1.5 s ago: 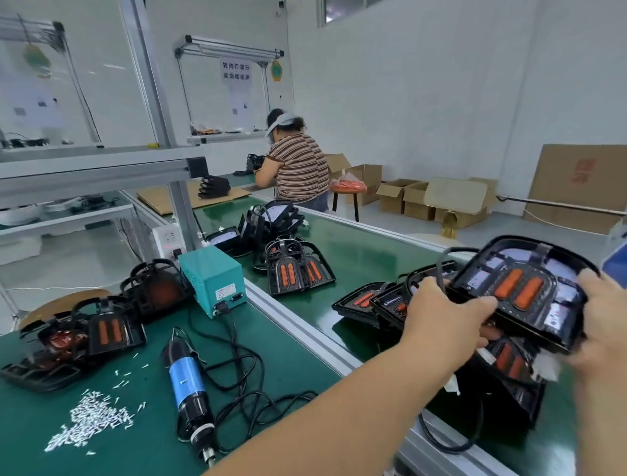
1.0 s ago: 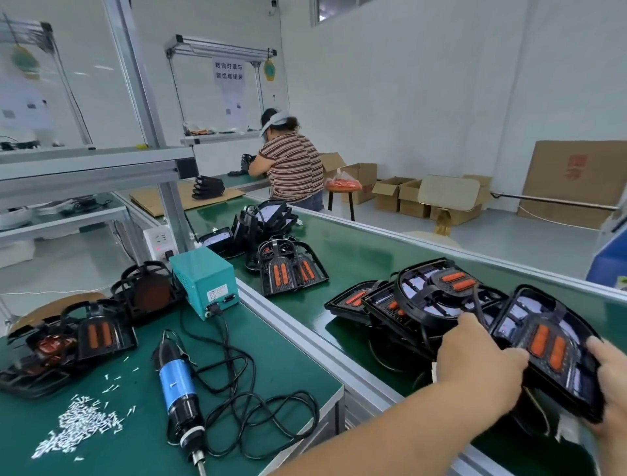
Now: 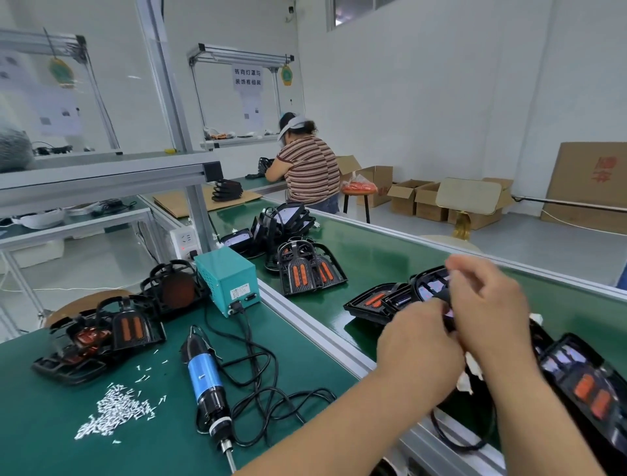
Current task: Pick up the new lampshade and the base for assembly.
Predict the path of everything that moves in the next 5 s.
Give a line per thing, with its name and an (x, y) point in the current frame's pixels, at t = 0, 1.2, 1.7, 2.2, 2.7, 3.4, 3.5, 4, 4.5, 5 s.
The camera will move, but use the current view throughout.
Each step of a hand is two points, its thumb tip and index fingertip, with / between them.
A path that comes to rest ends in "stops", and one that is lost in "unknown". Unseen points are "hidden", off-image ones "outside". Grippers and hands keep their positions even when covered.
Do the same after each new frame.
left hand: (453, 330)/(453, 331) outside outside outside outside outside outside outside outside outside
right hand: (451, 276)/(441, 261) outside outside outside outside outside outside (71, 455)/(80, 417) outside outside

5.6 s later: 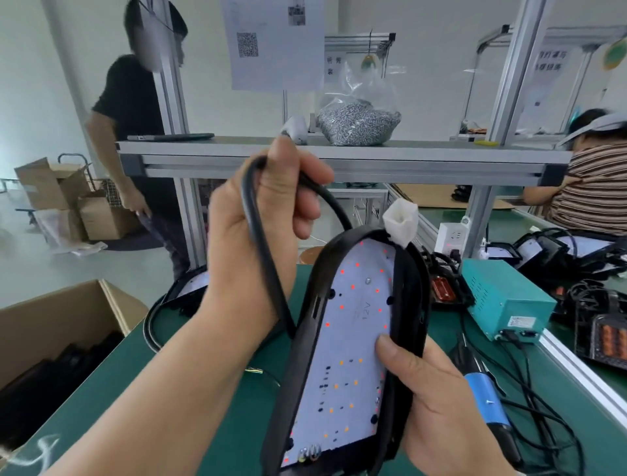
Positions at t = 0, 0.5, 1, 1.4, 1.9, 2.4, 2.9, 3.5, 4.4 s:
black lamp base with white LED board and cable: (348, 355) (434, 306) (365, 371) (318, 409) (324, 417) (332, 422) (314, 419) (344, 405) (355, 398)
black lamp base with white LED board and cable: (261, 325) (261, 325) (261, 325) (255, 338) (254, 344) stops
left hand: (279, 134)/(330, 176) (322, 413)/(298, 439) (195, 285)/(209, 303) (163, 312)/(179, 318) (179, 319)/(178, 300) (323, 383)/(307, 384) (331, 376)/(342, 378) (357, 366)/(361, 372) (393, 313)/(390, 311)
right hand: (367, 363)/(353, 319) (446, 308)/(433, 289) (381, 352)/(376, 356) (339, 422)/(338, 401) (360, 428)/(375, 374) (368, 421)/(379, 368) (365, 390)/(377, 377) (395, 389)/(396, 378) (407, 370)/(400, 388)

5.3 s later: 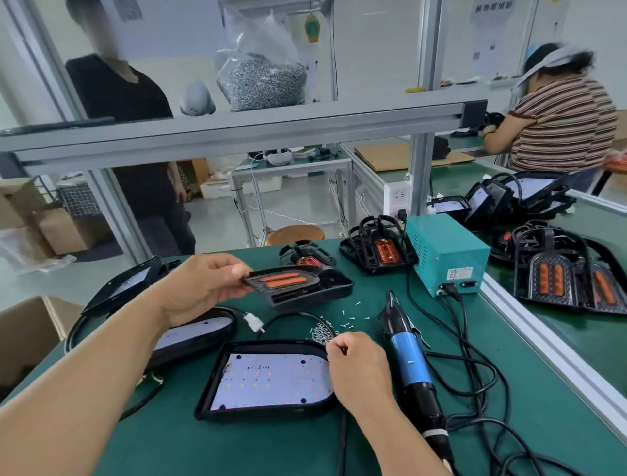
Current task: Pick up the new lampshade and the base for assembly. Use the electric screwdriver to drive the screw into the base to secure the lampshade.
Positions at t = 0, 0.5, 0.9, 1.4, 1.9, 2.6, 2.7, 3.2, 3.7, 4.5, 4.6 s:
black lamp base with white LED board and cable: (268, 381) (274, 384) (274, 389) (278, 394) (276, 388) (280, 391) (279, 392) (287, 392) (279, 392) (284, 383) (284, 383)
black lamp base with white LED board and cable: (186, 336) (186, 336) (186, 336) (186, 336) (179, 330) (174, 319) stops
black lampshade with two orange strips: (294, 283) (240, 351) (265, 367) (270, 382) (267, 379) (272, 381) (273, 381) (277, 382) (274, 383) (295, 373) (295, 373)
blue and black electric screwdriver: (410, 359) (410, 359) (410, 359) (410, 359) (410, 359) (410, 359) (410, 359) (404, 357) (409, 316) (397, 281) (397, 276)
left hand: (245, 273)/(251, 278) (221, 320)/(225, 316) (230, 335)/(236, 334) (253, 350)/(260, 357) (180, 346)/(181, 336) (268, 360)/(267, 334) (280, 388)/(271, 337) (282, 401)/(275, 344) (302, 341)/(291, 323) (343, 323)/(340, 320) (343, 319)/(341, 318)
right hand: (334, 342)/(327, 358) (332, 343)/(332, 366) (331, 342)/(328, 362) (306, 342)/(322, 355) (308, 344)/(321, 359) (311, 344)/(320, 349) (311, 341)/(325, 323) (375, 358)/(420, 327) (388, 323)/(398, 325) (373, 274)/(379, 275) (373, 269)/(380, 270)

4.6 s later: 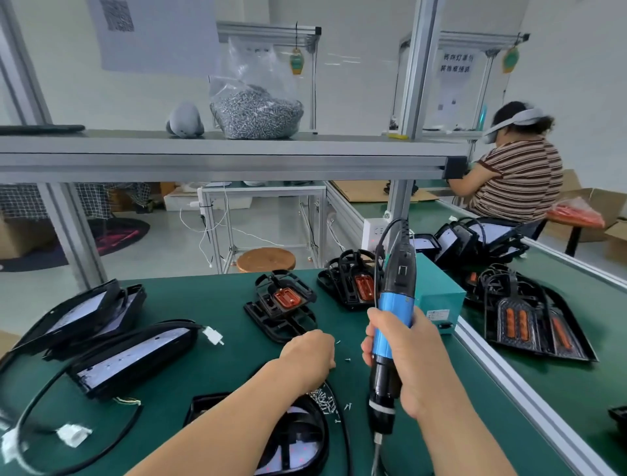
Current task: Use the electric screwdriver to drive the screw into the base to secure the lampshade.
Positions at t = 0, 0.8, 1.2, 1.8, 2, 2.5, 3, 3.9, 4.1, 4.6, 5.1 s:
black lamp base with white LED board and cable: (262, 438) (262, 438) (262, 438) (262, 438) (261, 447) (261, 452) (258, 455) (253, 454) (255, 455) (255, 453) (251, 452)
black lampshade with two orange strips: (288, 429) (288, 429) (288, 429) (288, 429) (259, 435) (256, 441) (252, 444) (247, 448) (248, 449) (249, 448) (241, 449)
blue and black electric screwdriver: (393, 326) (409, 277) (380, 281) (363, 291) (347, 309) (279, 333) (255, 337) (250, 342) (260, 339) (360, 308) (391, 315)
small silver screw: hidden (280, 374) (276, 367) (270, 383) (272, 398) hidden hidden hidden hidden hidden hidden
left hand: (324, 360)/(321, 359) (274, 377)/(285, 376) (277, 371)/(282, 379) (246, 353)/(258, 364) (253, 387)/(255, 381) (245, 388)/(255, 387) (245, 387)/(253, 390) (249, 387)/(251, 402) (247, 387)/(255, 395) (261, 388)/(263, 375) (324, 376)/(315, 380)
right hand: (365, 314)/(372, 315) (395, 244)/(402, 236) (368, 247)/(381, 235) (351, 257)/(365, 243) (337, 274)/(347, 270) (254, 319)/(280, 308) (233, 325)/(256, 313) (226, 335)/(243, 323) (235, 330)/(253, 319) (341, 282)/(356, 282) (373, 289)/(387, 291)

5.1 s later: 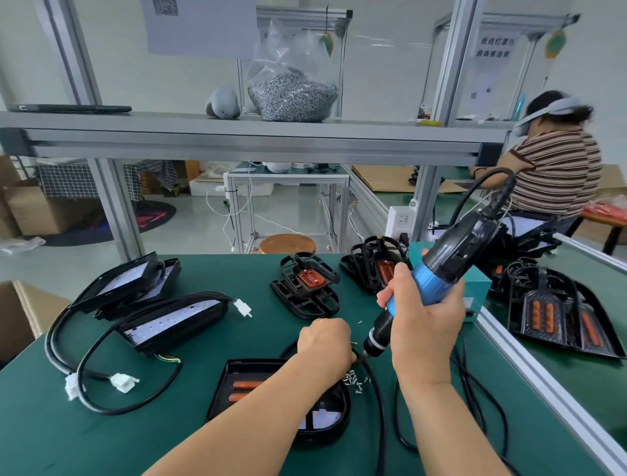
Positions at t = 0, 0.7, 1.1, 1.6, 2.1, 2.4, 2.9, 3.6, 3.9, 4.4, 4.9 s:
black lamp base with white LED board and cable: (278, 404) (278, 404) (278, 404) (278, 404) (278, 404) (278, 404) (283, 414) (275, 418) (273, 422) (269, 430) (278, 424)
black lampshade with two orange strips: (273, 393) (273, 393) (273, 393) (273, 393) (273, 393) (273, 393) (277, 406) (269, 416) (267, 420) (260, 430) (271, 422)
blue and black electric screwdriver: (421, 289) (420, 290) (429, 275) (413, 258) (396, 255) (380, 256) (325, 315) (293, 337) (273, 348) (269, 352) (295, 341)
small silver screw: hidden hidden (335, 344) (312, 331) (304, 332) (297, 342) hidden hidden hidden hidden hidden
left hand: (346, 352)/(338, 354) (340, 356)/(334, 353) (330, 341)/(331, 338) (311, 329)/(316, 338) (308, 323)/(312, 339) (288, 316)/(289, 339) (300, 367)/(298, 356) (287, 367)/(287, 371) (280, 367)/(281, 375) (273, 368)/(272, 378) (290, 369)/(289, 373)
right hand: (403, 266)/(416, 270) (400, 267)/(413, 270) (412, 250)/(426, 247) (400, 228)/(418, 218) (378, 224)/(397, 215) (357, 228)/(375, 222) (285, 314)/(303, 301) (249, 337)/(270, 325) (232, 353)/(248, 337) (228, 360)/(246, 343) (248, 340)/(266, 316)

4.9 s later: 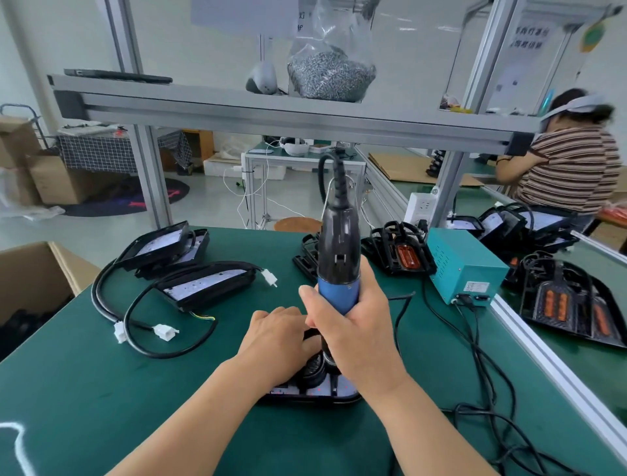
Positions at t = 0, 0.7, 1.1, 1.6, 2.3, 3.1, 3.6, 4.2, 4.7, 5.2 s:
black lampshade with two orange strips: (310, 366) (308, 351) (308, 351) (308, 351) (308, 351) (308, 351) (308, 351) (298, 357) stops
blue and black electric screwdriver: (339, 294) (431, 250) (442, 254) (456, 240) (427, 223) (402, 224) (402, 219) (311, 238) (280, 245) (265, 252)
small silver screw: hidden hidden hidden (357, 308) (330, 296) (325, 299) (312, 292) (269, 319) hidden hidden
left hand: (319, 329)/(315, 335) (365, 320)/(357, 322) (371, 325)/(363, 324) (352, 305)/(351, 301) (329, 292)/(335, 302) (324, 291)/(331, 307) (280, 270)/(299, 294) (246, 319)/(269, 314) (250, 318)/(270, 316) (252, 319)/(271, 315)
right hand: (297, 291)/(314, 271) (406, 226)/(431, 225) (423, 229)/(445, 225) (443, 210)/(467, 208) (414, 189)/(436, 183) (387, 190)/(414, 179) (387, 187)/(409, 179) (282, 221)/(298, 214) (246, 233)/(262, 223) (230, 245)/(245, 233)

